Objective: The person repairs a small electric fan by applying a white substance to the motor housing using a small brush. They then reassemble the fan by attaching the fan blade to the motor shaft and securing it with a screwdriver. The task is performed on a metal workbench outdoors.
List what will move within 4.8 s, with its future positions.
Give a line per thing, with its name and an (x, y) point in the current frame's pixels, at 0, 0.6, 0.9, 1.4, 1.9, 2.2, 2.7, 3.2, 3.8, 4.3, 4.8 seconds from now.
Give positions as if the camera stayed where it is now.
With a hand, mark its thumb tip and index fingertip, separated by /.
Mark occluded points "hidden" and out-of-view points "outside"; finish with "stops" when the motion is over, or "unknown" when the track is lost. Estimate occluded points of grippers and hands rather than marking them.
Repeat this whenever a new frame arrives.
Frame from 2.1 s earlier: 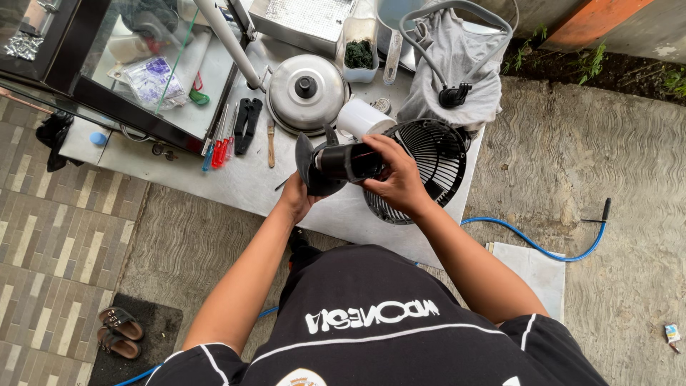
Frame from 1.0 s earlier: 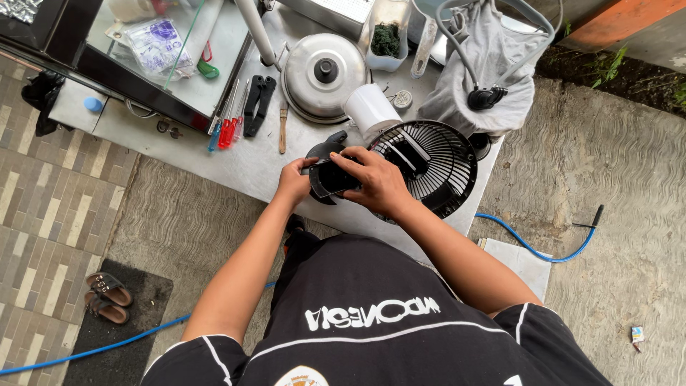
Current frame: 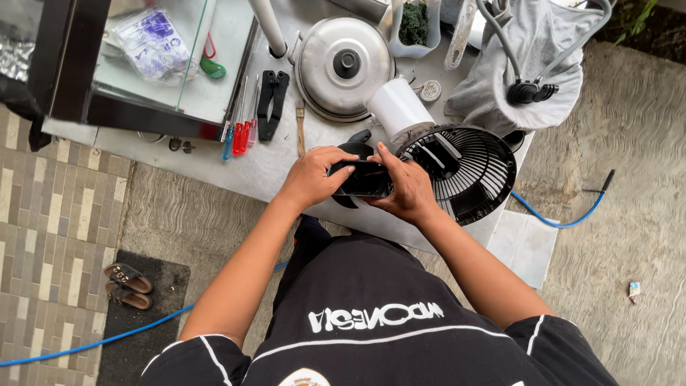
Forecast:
black plastic fan base housing: (359, 178) (354, 153) (355, 147) (356, 146) (357, 147) (356, 146) (357, 148) (358, 150) (359, 149) (361, 147) (355, 154)
left hand: (353, 170)/(355, 159) (338, 179)/(354, 144) (354, 171)/(364, 142) (355, 173)/(367, 139) (352, 180)/(361, 145) (351, 177)/(361, 146) (348, 179)/(361, 146) (349, 176)/(360, 147) (350, 179)/(360, 149) (352, 179)/(361, 141) (342, 184)/(351, 143)
right hand: (364, 197)/(380, 143) (367, 186)/(369, 149) (367, 183)/(367, 144) (366, 182)/(368, 141) (366, 185)/(371, 145) (367, 182)/(369, 146) (368, 183)/(368, 147) (369, 185)/(370, 146) (370, 185)/(369, 145) (370, 184)/(371, 144) (362, 192)/(373, 142)

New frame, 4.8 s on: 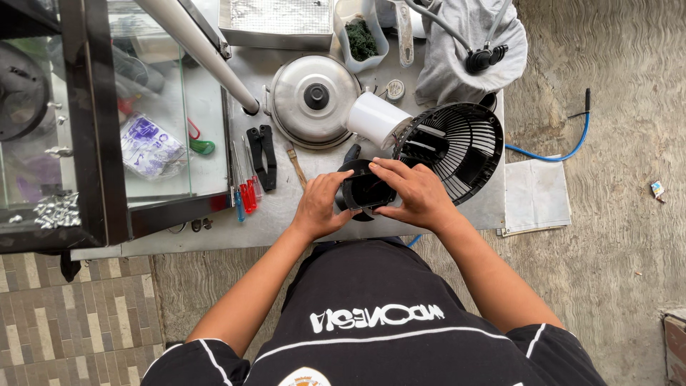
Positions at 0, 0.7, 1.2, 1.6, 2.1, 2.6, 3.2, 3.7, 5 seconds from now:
black plastic fan base housing: (366, 189) (351, 233) (363, 260) stops
gray-handled screwdriver: (350, 155) (350, 166) (339, 165) (312, 171) (327, 171) (300, 80) outside outside (516, 125)
small metal screw: hidden hidden hidden hidden hidden hidden hidden outside (404, 132)
left hand: (356, 211)/(350, 172) (321, 206)/(318, 202) (320, 198)/(312, 194) (299, 207)/(294, 207) (285, 232)/(278, 236) (59, 192)/(45, 185) outside outside (401, 138)/(407, 119)
right hand: (379, 212)/(371, 165) (371, 217)/(385, 178) (380, 229)/(395, 198) (387, 213)/(391, 198) (314, 187)/(304, 174) (264, 87)/(261, 76) outside outside (513, 129)/(514, 107)

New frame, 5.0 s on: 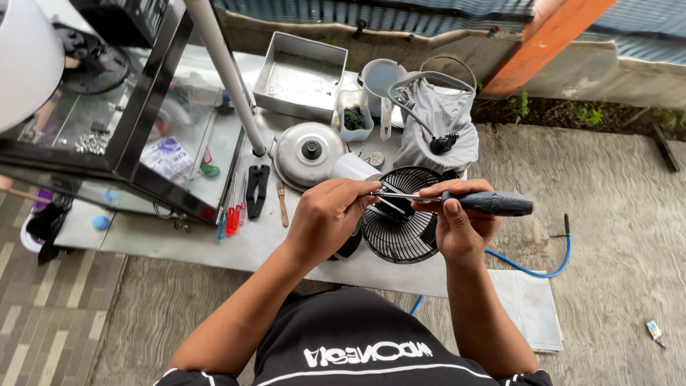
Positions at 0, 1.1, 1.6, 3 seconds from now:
gray-handled screwdriver: (463, 202) (397, 212) (373, 211) (362, 212)
small metal screw: (374, 193) (357, 227) hidden hidden
left hand: (371, 196)/(375, 183) (355, 263)/(330, 206) (352, 252)/(341, 210) (349, 245)/(344, 212)
right hand: (452, 200)/(454, 185) (385, 220)/(382, 210) (361, 218)/(365, 205) (348, 215)/(355, 208)

